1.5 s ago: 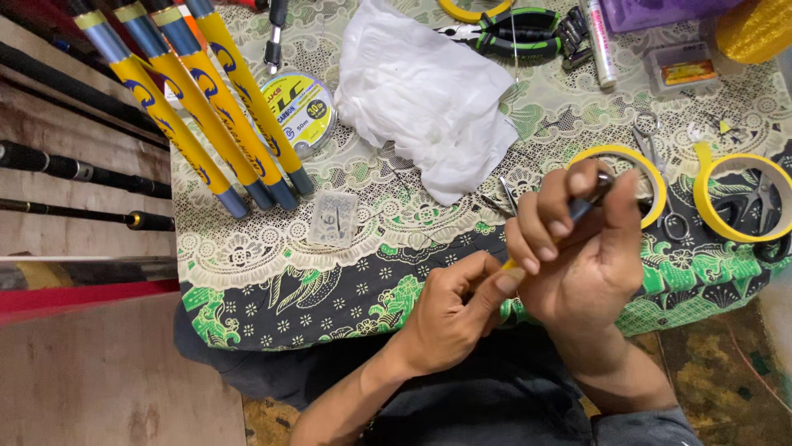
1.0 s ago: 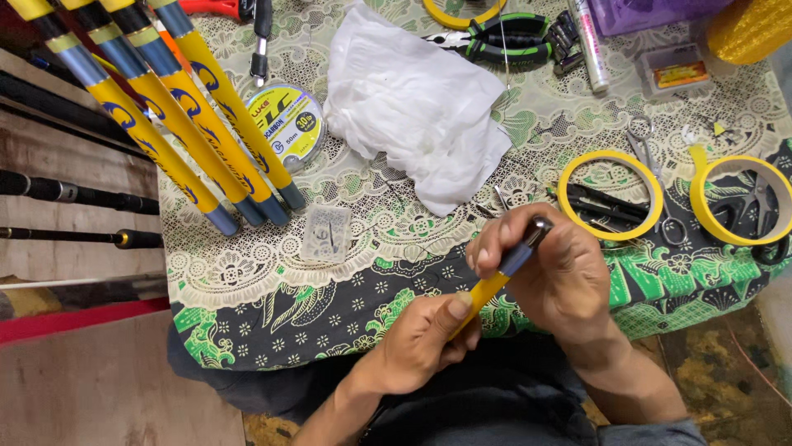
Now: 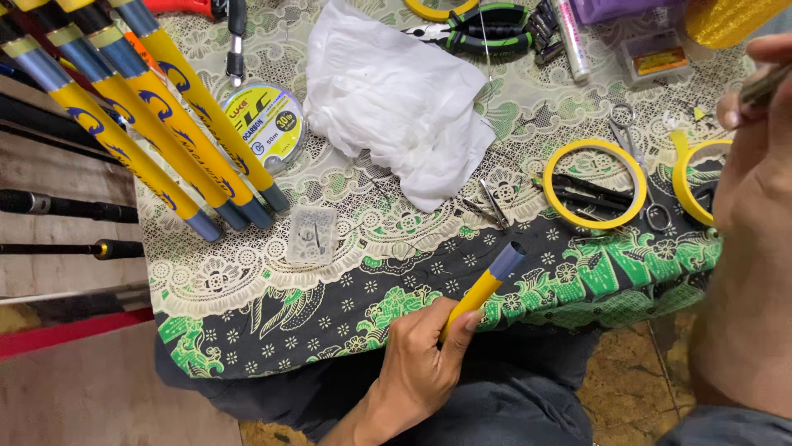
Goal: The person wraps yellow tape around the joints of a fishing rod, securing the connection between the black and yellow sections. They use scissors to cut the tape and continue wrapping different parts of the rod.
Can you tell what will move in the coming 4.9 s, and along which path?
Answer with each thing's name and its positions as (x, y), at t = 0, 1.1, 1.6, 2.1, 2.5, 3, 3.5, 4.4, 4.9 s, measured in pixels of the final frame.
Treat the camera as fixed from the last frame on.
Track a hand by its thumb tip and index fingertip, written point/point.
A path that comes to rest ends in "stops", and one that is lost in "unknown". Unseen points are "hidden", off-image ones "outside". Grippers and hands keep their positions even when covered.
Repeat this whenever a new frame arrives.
yellow telescopic fishing rod with blue-grey end: (478, 295) (474, 293) (469, 284) (441, 310) (411, 327) (410, 325) (426, 331) (442, 332) (430, 336)
black rod end plug: (761, 89) (553, 67) stops
left hand: (473, 318)/(453, 338) (483, 308)/(480, 304) (476, 298)/(477, 270) (444, 332)/(433, 289) (415, 352)/(389, 307) (412, 354)/(391, 307) (429, 355)/(415, 310) (451, 347)/(446, 314) (440, 349)/(435, 318)
right hand: outside/(760, 55) (553, 42)/(573, 40) (532, 225)/(518, 198) (482, 274)/(468, 262) (446, 293)/(430, 288) (450, 289)/(438, 277) (485, 265)/(482, 249) (545, 240)/(540, 234) (534, 251)/(535, 234)

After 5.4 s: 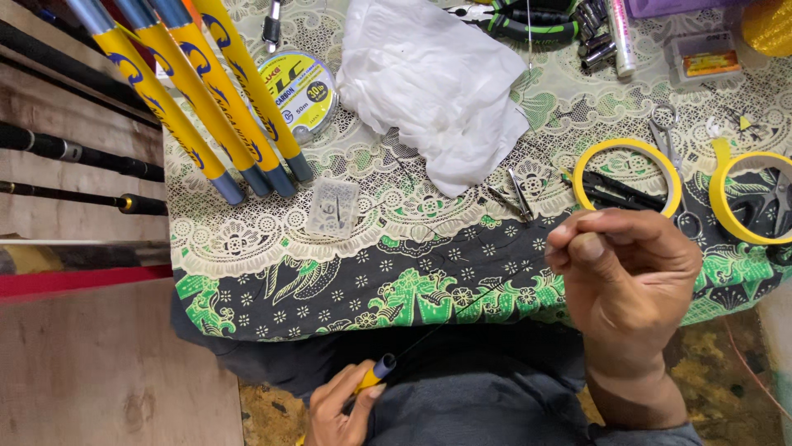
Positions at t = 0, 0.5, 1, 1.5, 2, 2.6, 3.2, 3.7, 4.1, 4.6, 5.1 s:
yellow telescopic fishing rod with blue-grey end: (369, 380) (358, 403) (349, 409) (348, 417) hidden hidden (299, 433) outside hidden hidden hidden
left hand: (377, 385)/(379, 366) (364, 408)/(365, 390) (349, 406)/(356, 402) (355, 418)/(355, 395) (395, 438)/(410, 409) (500, 315)/(498, 325) (456, 285)/(451, 285) (444, 300)/(448, 292) (442, 298)/(447, 287) (447, 289)/(449, 279) (443, 281)/(450, 272)
right hand: (581, 241)/(587, 227) (546, 258)/(555, 241) (537, 250)/(545, 236) (533, 260)/(546, 246) (525, 255)/(546, 245) (500, 331)/(505, 341) (474, 281)/(473, 274) (471, 286)/(475, 273) (468, 285)/(490, 253) (470, 284)/(502, 271) (465, 298)/(497, 281)

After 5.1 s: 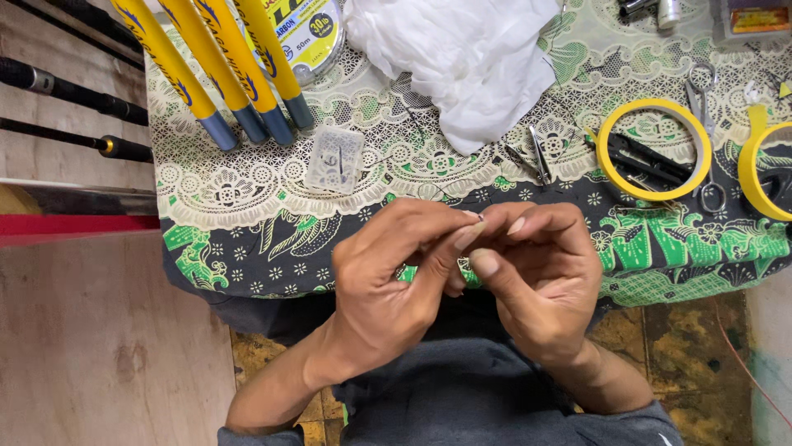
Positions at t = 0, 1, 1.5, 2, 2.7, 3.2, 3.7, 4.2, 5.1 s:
yellow telescopic fishing rod with blue-grey end: hidden hidden hidden (334, 377) (342, 370) (338, 363) (322, 358) (384, 284) (465, 102)
thin yellow tape roll: (653, 150) (653, 150) (653, 150) (653, 150) (653, 150) (653, 150) (653, 150) (657, 150) (752, 153)
right hand: (484, 256)/(520, 238) (464, 261)/(496, 219) (461, 257)/(493, 227) (469, 257)/(505, 199) (614, 287)/(551, 230) (768, 177)/(725, 164) outside/(756, 179) (600, 192)/(636, 176) outside/(727, 258)

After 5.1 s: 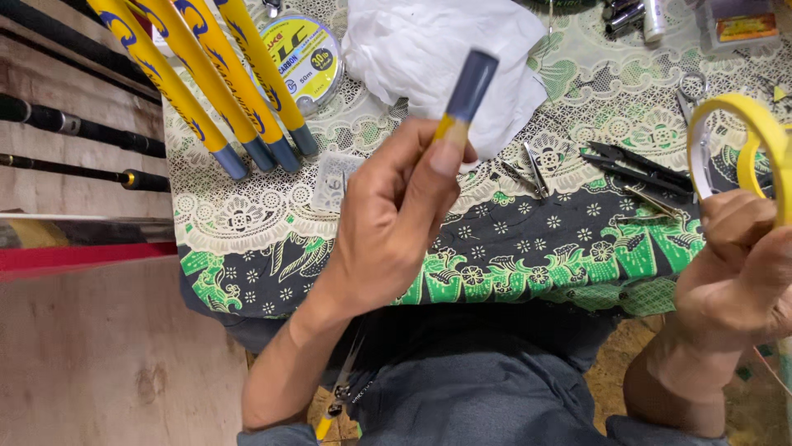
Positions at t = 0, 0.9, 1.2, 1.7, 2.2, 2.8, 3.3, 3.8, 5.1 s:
yellow telescopic fishing rod with blue-grey end: (445, 134) (486, 209) (468, 214) (469, 211) (477, 207) (482, 209) (473, 224) (472, 231) (471, 247)
thin yellow tape roll: (740, 161) (591, 201) (565, 187) (565, 179) (567, 178) (576, 169) (601, 163) (602, 167) (564, 182)
left hand: (453, 154)/(473, 172) (488, 211)/(510, 209) (497, 232)/(473, 166) (490, 216)/(466, 167) (488, 213)/(488, 176) (496, 213)/(490, 175) (498, 224)/(486, 174) (481, 239)/(483, 183) (483, 236)/(499, 243)
right hand: (791, 237)/(725, 265) (618, 239)/(594, 221) (589, 223)/(567, 205) (579, 224)/(556, 210) (583, 224)/(559, 209) (575, 211)/(558, 200) (579, 182)/(582, 204) (575, 185)/(576, 206) (535, 207)/(544, 233)

